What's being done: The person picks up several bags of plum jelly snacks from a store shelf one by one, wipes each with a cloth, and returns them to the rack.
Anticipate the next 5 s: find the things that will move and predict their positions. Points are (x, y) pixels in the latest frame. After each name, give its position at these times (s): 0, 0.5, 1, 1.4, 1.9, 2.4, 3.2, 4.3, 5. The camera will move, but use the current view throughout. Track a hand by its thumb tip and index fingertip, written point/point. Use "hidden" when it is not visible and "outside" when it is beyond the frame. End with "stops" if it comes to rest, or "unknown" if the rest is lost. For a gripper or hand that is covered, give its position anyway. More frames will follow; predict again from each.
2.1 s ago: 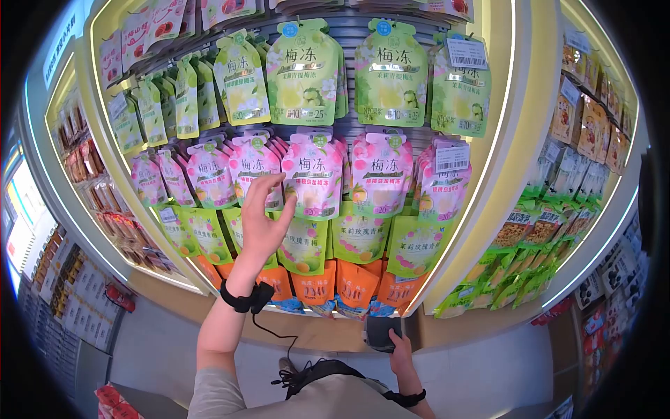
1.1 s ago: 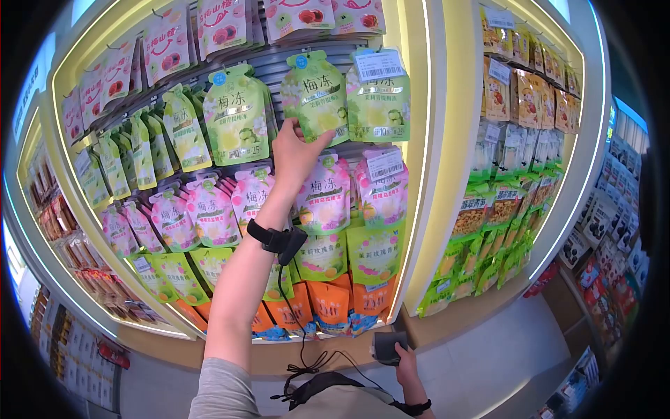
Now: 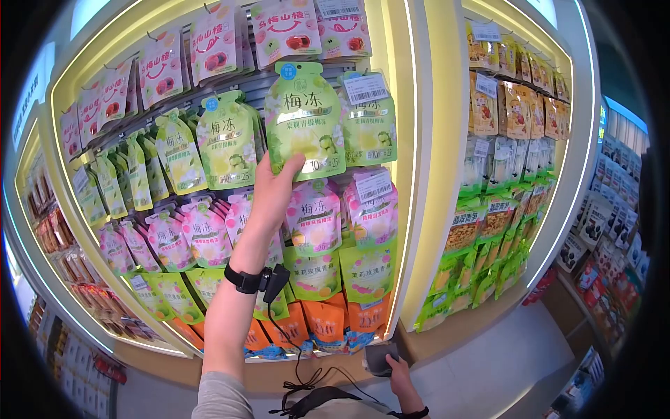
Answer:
dark gray cloth: (381, 358) (358, 285) (257, 304) (283, 320) (287, 313) (342, 348) (409, 335) (382, 338) (392, 348)
green plum jelly pouch with blue badge: (305, 123) (328, 286) (269, 309) (241, 313) (260, 332) (265, 227) (301, 121) (300, 127) (300, 127)
left hand: (298, 158)/(296, 147) (323, 318)/(319, 303) (276, 347)/(273, 331) (238, 340)/(238, 328) (250, 341)/(255, 337) (251, 251)/(255, 245) (293, 134)/(301, 141) (235, 168)/(205, 152) (236, 168)/(202, 160)
right hand: (388, 355)/(384, 352) (360, 313)/(362, 281) (271, 333)/(253, 302) (277, 329)/(282, 311) (283, 324)/(270, 313) (357, 347)/(348, 340) (420, 331)/(413, 329) (392, 334)/(385, 333) (401, 344)/(395, 342)

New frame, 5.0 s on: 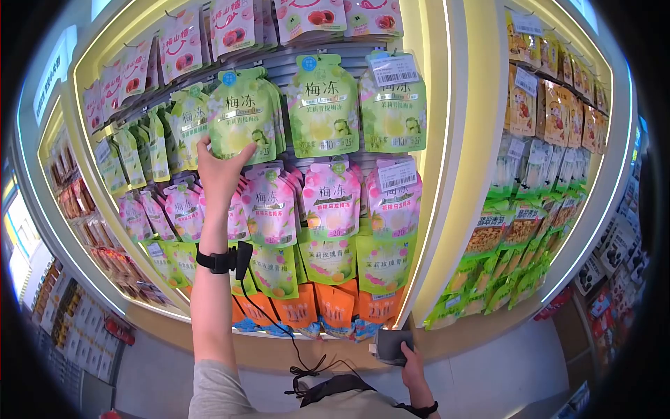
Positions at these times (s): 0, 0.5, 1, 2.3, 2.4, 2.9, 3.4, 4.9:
dark gray cloth: (394, 346) (389, 350) (375, 329) (195, 315) (205, 327) (238, 327) (251, 331) (324, 356)
green plum jelly pouch with blue badge: (243, 118) (236, 110) (248, 226) (224, 314) (216, 313) (213, 313) (215, 305) (253, 116)
left hand: (251, 145)/(219, 136) (233, 133)/(233, 126) (253, 265)/(248, 243) (221, 345)/(213, 322) (218, 342)/(210, 320) (208, 325)/(204, 310) (204, 314)/(202, 303) (229, 128)/(234, 126)
right hand: (403, 344)/(398, 340) (398, 347)/(393, 345) (377, 338)/(376, 323) (205, 335)/(189, 314) (216, 345)/(198, 325) (230, 328)/(230, 312) (243, 329)/(243, 313) (331, 357)/(333, 349)

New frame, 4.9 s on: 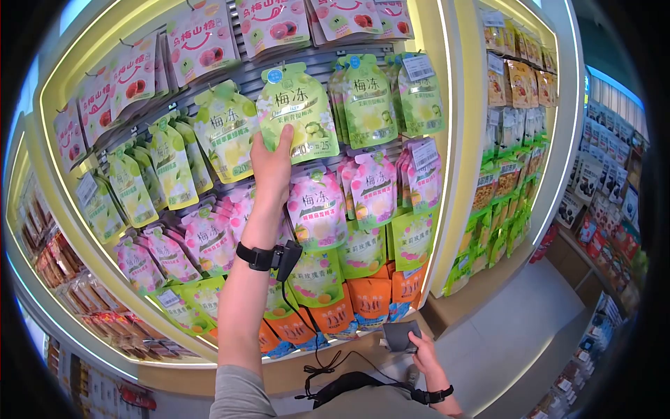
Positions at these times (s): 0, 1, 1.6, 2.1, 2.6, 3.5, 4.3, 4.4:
dark gray cloth: (401, 336) (389, 338) (388, 345) (365, 297) (288, 336) (349, 338) (386, 358) (386, 358)
yellow-green plum jelly pouch: (227, 132) (231, 132) (221, 127) (328, 299) (289, 323) (309, 340) (229, 129) (231, 128)
left hand: (287, 126)/(282, 125) (244, 163)/(205, 158) (226, 168)/(220, 158) (326, 335)/(310, 314) (309, 365)/(285, 342) (302, 357)/(290, 342) (214, 149)/(212, 147) (216, 145)/(215, 145)
right hand: (410, 333)/(405, 327) (397, 334)/(392, 329) (396, 341)/(391, 336) (368, 321)/(365, 294) (308, 360)/(280, 339) (334, 344)/(322, 330) (394, 355)/(388, 349) (396, 354)/(390, 348)

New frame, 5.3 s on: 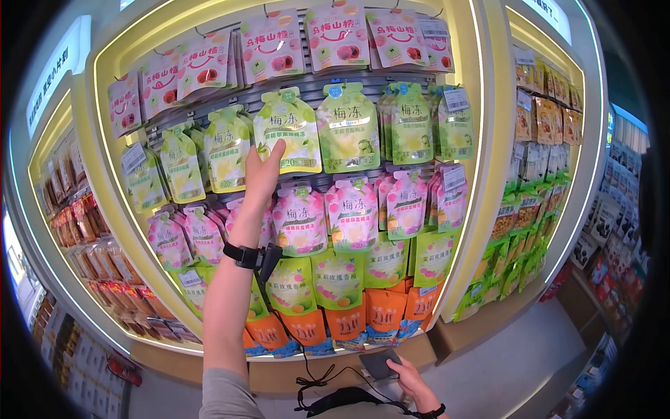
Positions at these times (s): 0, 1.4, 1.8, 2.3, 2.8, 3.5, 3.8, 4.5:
dark gray cloth: (380, 363) (371, 362) (369, 361) (393, 318) (325, 319) (352, 315) (369, 310) (379, 333)
yellow-green plum jelly pouch: (228, 150) (231, 148) (223, 146) (309, 273) (303, 319) (315, 325) (334, 322) (237, 200)
left hand: (282, 142)/(275, 142) (237, 177)/(220, 171) (229, 168)/(224, 162) (313, 307)/(300, 290) (318, 350)/(297, 325) (316, 346)/(305, 330) (321, 338)/(313, 327) (240, 219)/(233, 210)
right hand: (388, 361)/(383, 355) (378, 360)/(373, 355) (377, 357)/(371, 353) (393, 328)/(396, 310) (329, 345)/(314, 324) (345, 324)/(333, 312) (358, 320)/(345, 309) (385, 332)/(377, 328)

